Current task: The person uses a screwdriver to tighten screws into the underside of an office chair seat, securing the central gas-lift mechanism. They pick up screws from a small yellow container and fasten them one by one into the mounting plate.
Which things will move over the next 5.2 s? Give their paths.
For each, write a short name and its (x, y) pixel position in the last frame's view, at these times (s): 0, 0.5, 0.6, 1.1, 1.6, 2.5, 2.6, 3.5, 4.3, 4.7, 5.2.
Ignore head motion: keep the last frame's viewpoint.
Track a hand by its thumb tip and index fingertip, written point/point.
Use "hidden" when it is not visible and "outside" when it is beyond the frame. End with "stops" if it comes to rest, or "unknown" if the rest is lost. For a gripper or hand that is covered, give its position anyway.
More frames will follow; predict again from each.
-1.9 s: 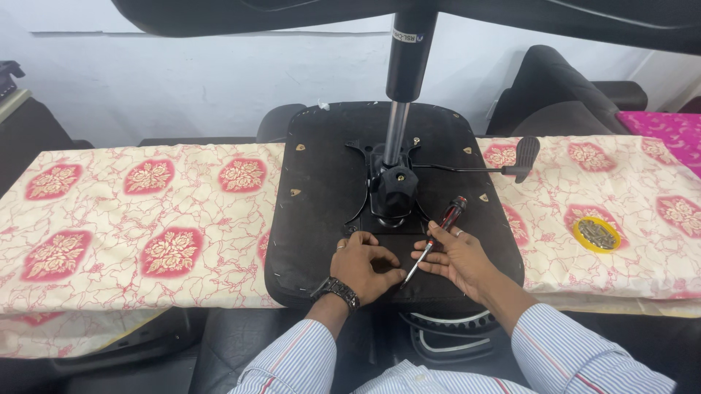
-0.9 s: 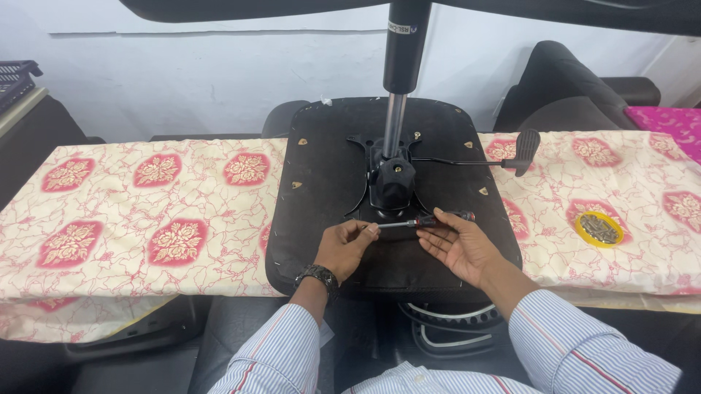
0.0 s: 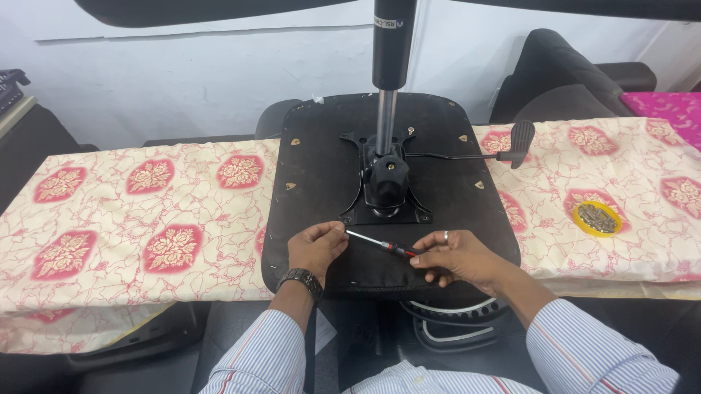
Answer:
screwdriver with dark red handle: (394, 250) (400, 222) (400, 226) (381, 223) (369, 216) (368, 232) (367, 235) (363, 242) (371, 233) (387, 225) (377, 226)
small yellow container of screws: (597, 218) (597, 218) (597, 218) (593, 208) (596, 211) (532, 217) stops
small silver screw: hidden hidden hidden hidden hidden hidden hidden (546, 205) (431, 211) (415, 219) (401, 217)
left hand: (340, 227)/(341, 226) (378, 217)/(385, 215) (396, 221)/(396, 218) (393, 210)/(395, 217) (379, 202)/(380, 205) (379, 220)/(379, 223) (376, 223)/(377, 227) (369, 228)/(372, 232) (406, 232)/(396, 224) (424, 222)/(416, 216) (412, 217)/(408, 215)
right hand: (417, 262)/(417, 253) (426, 231)/(408, 231) (420, 235)/(402, 235) (581, 216)/(593, 223) (579, 215)/(591, 219) (524, 233)/(529, 233) (520, 232)/(536, 231) (561, 198)/(561, 199) (442, 218)/(435, 211) (425, 226)/(397, 211) (407, 235)/(400, 233)

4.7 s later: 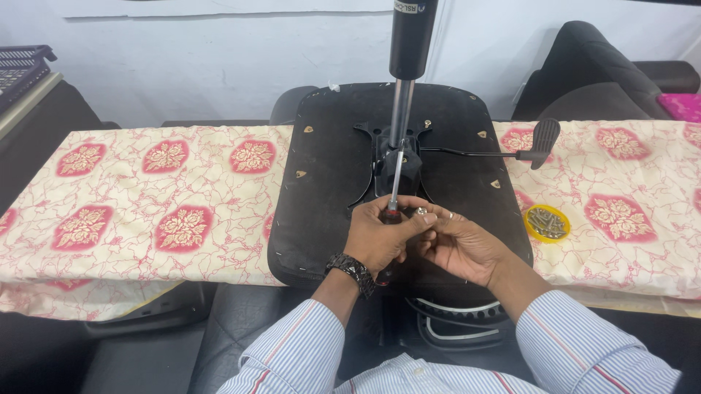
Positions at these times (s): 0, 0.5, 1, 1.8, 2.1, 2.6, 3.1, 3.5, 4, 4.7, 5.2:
screwdriver with dark red handle: (391, 216) (382, 216) (365, 216) (428, 220) (429, 221) (427, 221) (396, 157) (384, 154) (361, 147) (358, 148) (355, 145)
small silver screw: (421, 211) (407, 208) (370, 168) hidden hidden hidden (356, 204) stops
left hand: (429, 215)/(422, 208) (417, 209)/(413, 207) (373, 167)/(368, 168) (346, 202)/(342, 195) (358, 208)/(353, 202) (358, 212)/(353, 206) (359, 208)/(353, 200) (360, 207)/(354, 202) (361, 207)/(355, 201) (360, 208)/(353, 202) (358, 211)/(353, 206)
right hand: (430, 219)/(403, 203) (412, 227)/(404, 225) (399, 247)/(393, 248) (458, 200)/(449, 211) (457, 202)/(449, 212) (454, 200)/(447, 208) (405, 148)/(411, 140) (383, 152)/(390, 140) (356, 152)/(362, 98) (347, 154)/(357, 112) (345, 147)/(357, 107)

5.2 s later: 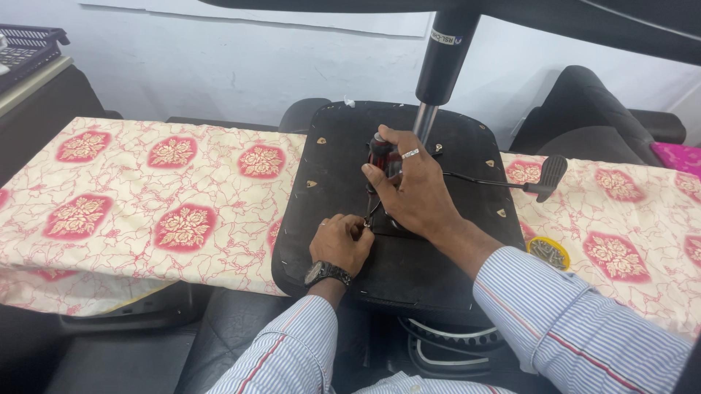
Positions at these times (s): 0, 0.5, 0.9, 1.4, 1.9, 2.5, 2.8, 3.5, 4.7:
screwdriver with dark red handle: (378, 167) (382, 174) (378, 172) (365, 172) (363, 169) (370, 167) (372, 170) (372, 165) (364, 169)
right hand: (368, 168)/(384, 132) (377, 177)/(392, 138) (376, 161)/(384, 135) (352, 164)/(365, 144) (349, 172)/(362, 145) (364, 165)/(376, 134) (357, 168)/(376, 141) (358, 156)/(373, 134) (353, 166)/(363, 140)

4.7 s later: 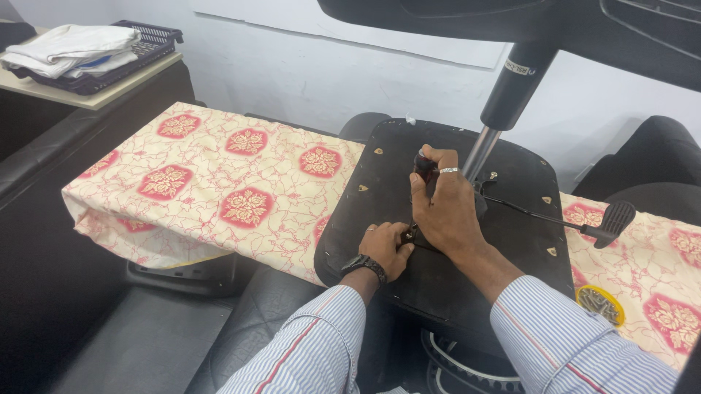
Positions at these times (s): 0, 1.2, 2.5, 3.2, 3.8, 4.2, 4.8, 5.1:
right hand: (412, 176)/(426, 153) (418, 176)/(434, 153) (416, 183)/(438, 159) (418, 181)/(431, 152) (414, 176)/(434, 154) (417, 180)/(438, 157) (420, 182)/(442, 160) (420, 187)/(441, 165)

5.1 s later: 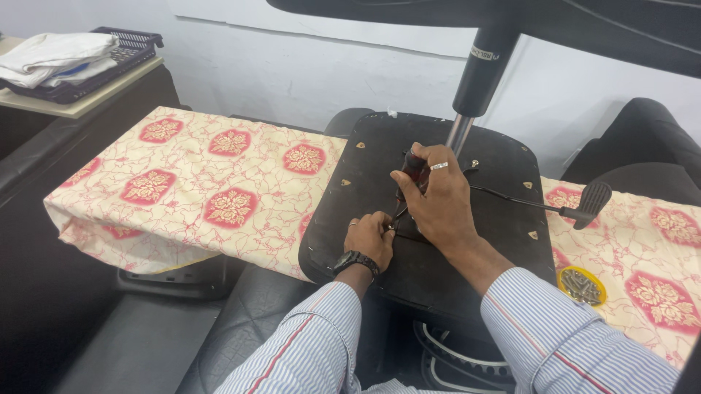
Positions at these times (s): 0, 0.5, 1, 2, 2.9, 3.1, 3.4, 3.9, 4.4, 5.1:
screwdriver with dark red handle: (410, 178) (400, 179) (400, 176) (409, 174) (392, 177) (395, 172) (391, 176) (396, 174) (402, 178) (396, 177)
right hand: (398, 177)/(417, 154) (385, 175)/(406, 152) (387, 175)/(407, 151) (400, 168)/(419, 148) (377, 172)/(395, 149) (383, 170)/(399, 144) (378, 169)/(397, 150) (384, 171)/(405, 151) (393, 169)/(420, 149) (389, 171)/(411, 151)

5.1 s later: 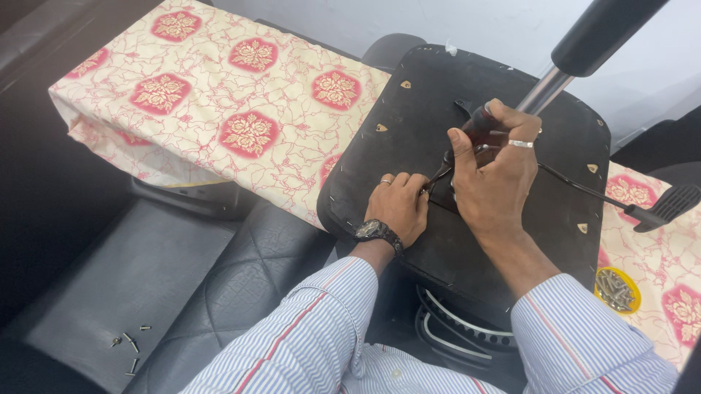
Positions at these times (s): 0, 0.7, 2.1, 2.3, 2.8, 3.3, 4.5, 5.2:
right hand: (456, 131)/(494, 109) (458, 131)/(487, 111) (453, 134)/(484, 118) (449, 133)/(483, 120) (459, 135)/(493, 114) (474, 137)/(513, 111) (449, 131)/(487, 107) (471, 122)/(496, 93)

